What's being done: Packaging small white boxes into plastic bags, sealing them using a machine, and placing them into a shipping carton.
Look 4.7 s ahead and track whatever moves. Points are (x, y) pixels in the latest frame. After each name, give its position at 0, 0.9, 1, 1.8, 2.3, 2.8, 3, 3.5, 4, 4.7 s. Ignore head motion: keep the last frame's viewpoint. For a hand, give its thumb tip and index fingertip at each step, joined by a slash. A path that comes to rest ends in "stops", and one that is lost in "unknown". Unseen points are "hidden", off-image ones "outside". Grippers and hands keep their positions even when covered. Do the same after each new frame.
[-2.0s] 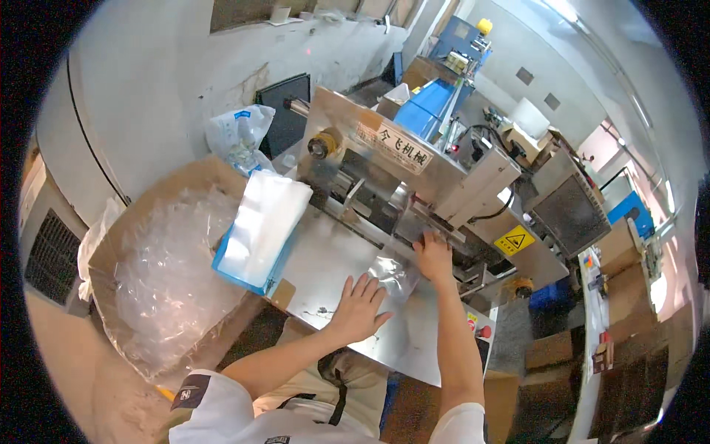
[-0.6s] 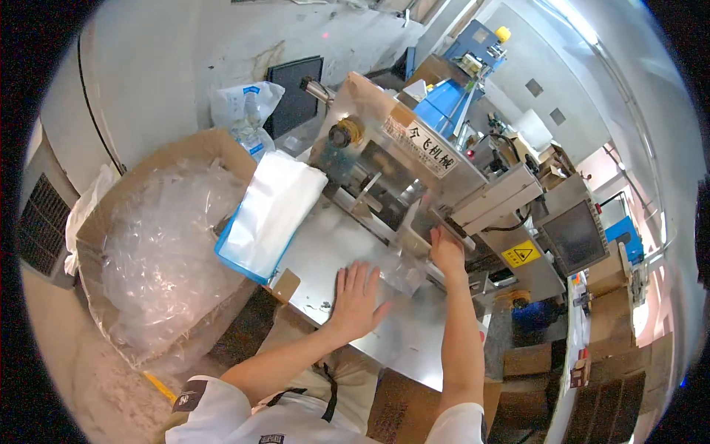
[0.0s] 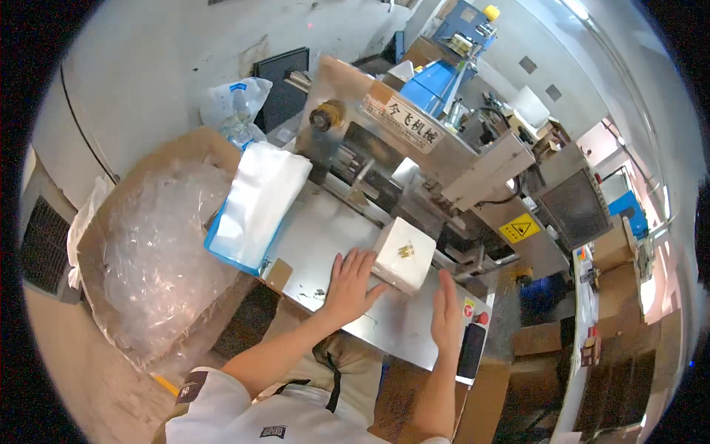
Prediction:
white napkin pack with gold logo: (404, 254) (401, 252) (400, 262) (402, 308) (398, 308) (389, 329) (397, 353) (408, 385) outside outside
clear plastic bag: (402, 258) (399, 256) (399, 264) (402, 306) (398, 308) (389, 329) (397, 353) (408, 385) outside outside
left hand: (388, 289)/(374, 255) (391, 275)/(373, 249) (384, 270)/(371, 259) (397, 291)/(396, 281) (132, 214)/(114, 198) (370, 354)/(362, 298) (391, 354)/(385, 308) (404, 375)/(412, 337) (395, 317)/(400, 297) (394, 315)/(399, 295)
right hand: (443, 292)/(450, 274) (415, 270)/(418, 261) (418, 279)/(422, 270) (408, 328)/(436, 294) (402, 337)/(434, 293) (421, 333)/(412, 322) (429, 364)/(419, 347) (417, 398)/(427, 380) outside outside

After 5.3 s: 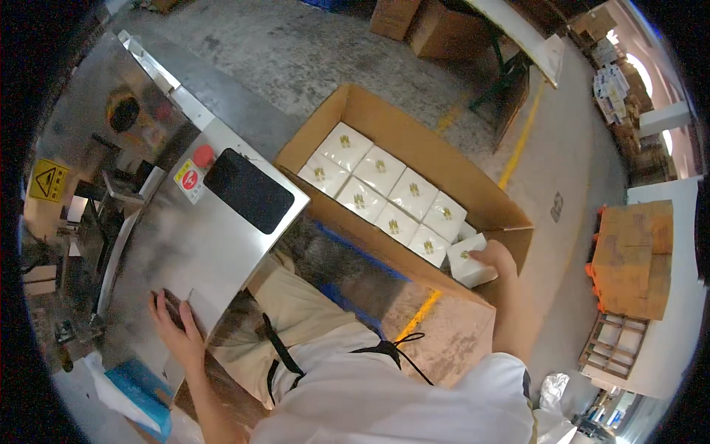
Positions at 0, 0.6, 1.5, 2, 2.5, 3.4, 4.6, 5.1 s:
white napkin pack with gold logo: (470, 261) (449, 257) hidden hidden hidden (458, 267) stops
clear plastic bag: (470, 261) (450, 256) hidden hidden hidden hidden (451, 273) (451, 273)
blue plastic stool: hidden hidden hidden hidden (290, 354) (368, 421) (368, 363) (368, 363)
left hand: (183, 307)/(164, 295) (179, 313)/(159, 302) (189, 303)/(168, 295) (197, 309)/(178, 296) (236, 330)/(220, 324) outside (611, 217)/(600, 207) (567, 127)/(555, 125)
right hand: (472, 259)/(484, 256) (460, 273)/(463, 265) (397, 214)/(403, 210) (409, 232)/(415, 213) (399, 259)/(402, 249) (430, 257)/(432, 253) (581, 208)/(580, 210) (576, 155)/(573, 157)

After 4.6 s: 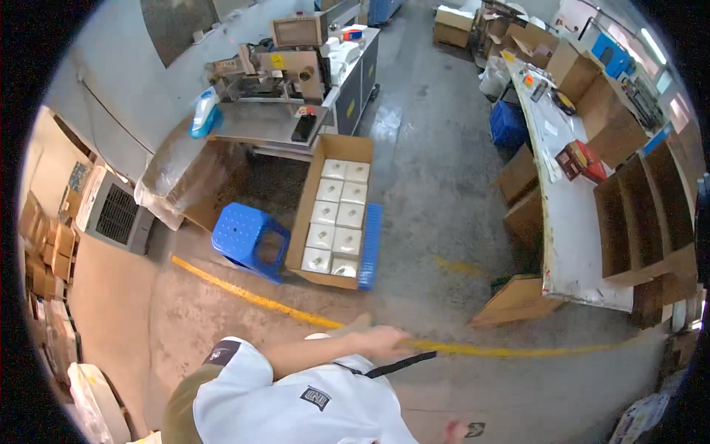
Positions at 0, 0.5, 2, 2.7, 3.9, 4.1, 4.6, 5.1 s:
white napkin pack with gold logo: hidden hidden (356, 40) (364, 36) (349, 10) stops
clear plastic wrapper: hidden hidden (356, 41) (362, 37) (346, 11) stops
left hand: (407, 352)/(412, 338) (464, 266)/(459, 259) (377, 50)/(364, 48) (362, 43)/(358, 44) (350, 14)/(340, 23) (350, 14)/(341, 22) (348, 12)/(341, 19) (355, 6)/(341, 10)
right hand: (454, 408)/(452, 407) (479, 331)/(477, 333) (496, 127)/(498, 131) (410, 52)/(409, 55) (349, 16)/(343, 19) (347, 16)/(345, 19) (340, 17)/(332, 18) (329, 25)/(328, 28)

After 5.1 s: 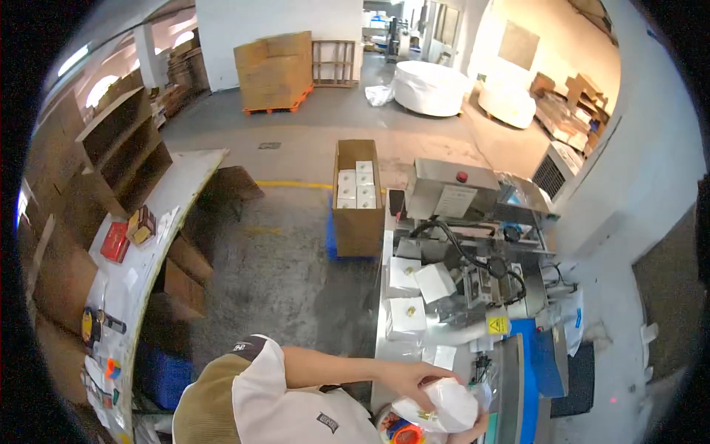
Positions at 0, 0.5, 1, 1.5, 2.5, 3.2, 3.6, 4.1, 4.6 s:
white napkin pack with gold logo: (442, 405) (460, 355) (447, 391) (474, 405) (492, 409) (476, 401) (437, 383) (442, 399) (498, 412)
clear plastic wrapper: (446, 408) (424, 394) (433, 368) (430, 366) (416, 407) (426, 410) (421, 398) (413, 383) (422, 406)
loose white napkin: hidden hidden hidden hidden (436, 408) hidden hidden hidden (416, 410)
left hand: (435, 409)/(465, 382) (449, 334)/(461, 344) (444, 388)/(458, 361) (421, 381)/(430, 348) (438, 401)/(444, 399) (460, 402)/(462, 391) (434, 366)/(447, 372) (439, 385)/(443, 381) (421, 411)/(435, 406)
right hand: (478, 407)/(476, 404) (446, 408)/(454, 400) (447, 407)/(489, 394) (480, 423)/(486, 413) (499, 433)/(497, 413) (477, 422)/(489, 415) (504, 422)/(503, 403) (460, 413)/(477, 397) (506, 438)/(506, 421)

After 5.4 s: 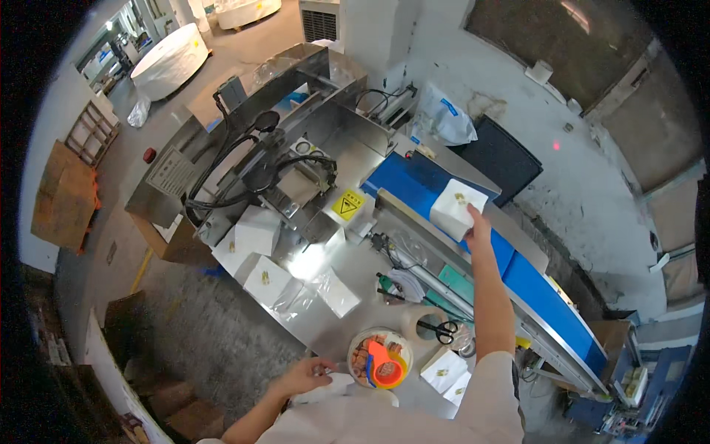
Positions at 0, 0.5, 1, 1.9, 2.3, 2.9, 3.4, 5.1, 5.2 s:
white napkin pack with gold logo: (458, 209) (434, 201) (399, 185) (399, 185) hidden hidden hidden hidden hidden
white napkin pack with gold logo: (336, 293) (336, 293) (336, 293) (336, 293) (336, 293) (336, 293) (338, 291) (326, 333) (337, 339)
clear plastic wrapper: (327, 385) (322, 382) (323, 379) (326, 385) (324, 380) (312, 352) (291, 346) hidden hidden
loose white napkin: (331, 387) (324, 384) (325, 381) (330, 386) (331, 378) (313, 347) (293, 347) hidden hidden
clear plastic wrapper: (336, 293) (336, 293) (336, 293) (336, 293) (336, 293) (336, 293) (336, 292) (327, 343) (340, 351)
left hand: (334, 382)/(337, 370) (334, 376)/(337, 365) (335, 373)/(338, 363) (344, 379)/(346, 365) (339, 368)/(339, 353) (311, 343)/(316, 334) (293, 341)/(294, 339) (335, 368)/(311, 322) (329, 373)/(312, 323)
right hand: (473, 206)/(473, 203) (447, 197)/(447, 198) (445, 205)/(457, 211) (387, 311)/(383, 304) (356, 345)/(355, 322) (327, 354)/(327, 337) (339, 299)/(359, 268) (354, 378)/(348, 359) (365, 368)/(381, 336)

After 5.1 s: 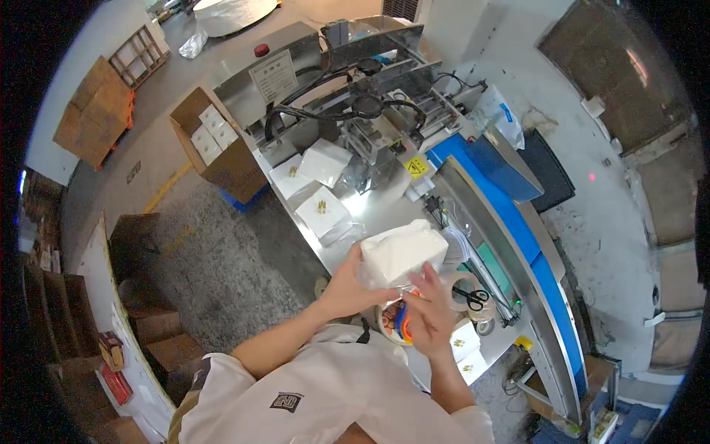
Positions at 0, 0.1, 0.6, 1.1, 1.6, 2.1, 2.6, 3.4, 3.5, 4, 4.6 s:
white napkin pack with gold logo: (403, 253) (408, 262) (406, 271) (407, 282) (373, 241) (405, 278) (426, 259) (400, 282) (401, 283) (415, 278) (481, 157)
clear plastic wrapper: (399, 263) (407, 276) (406, 273) (411, 282) (373, 299) (355, 281) (366, 291) (352, 311) (351, 310) (364, 299) (349, 300)
left hand: (400, 291)/(382, 244) (393, 295)/(383, 245) (404, 284)/(379, 241) (402, 292)/(387, 250) (348, 252)/(366, 230) (384, 279)/(382, 245) (387, 291)/(383, 250) (383, 272)/(385, 265) (384, 273)/(387, 264) (400, 272)/(398, 258) (369, 288)/(359, 280)
right hand: (416, 304)/(421, 279) (433, 293)/(457, 261) (420, 279)/(435, 255) (467, 266)/(454, 270) (408, 289)/(405, 280) (420, 289)/(444, 244) (459, 263)/(446, 251) (433, 263)/(430, 250) (438, 262)/(433, 250) (436, 277)/(443, 244) (493, 158)/(489, 159)

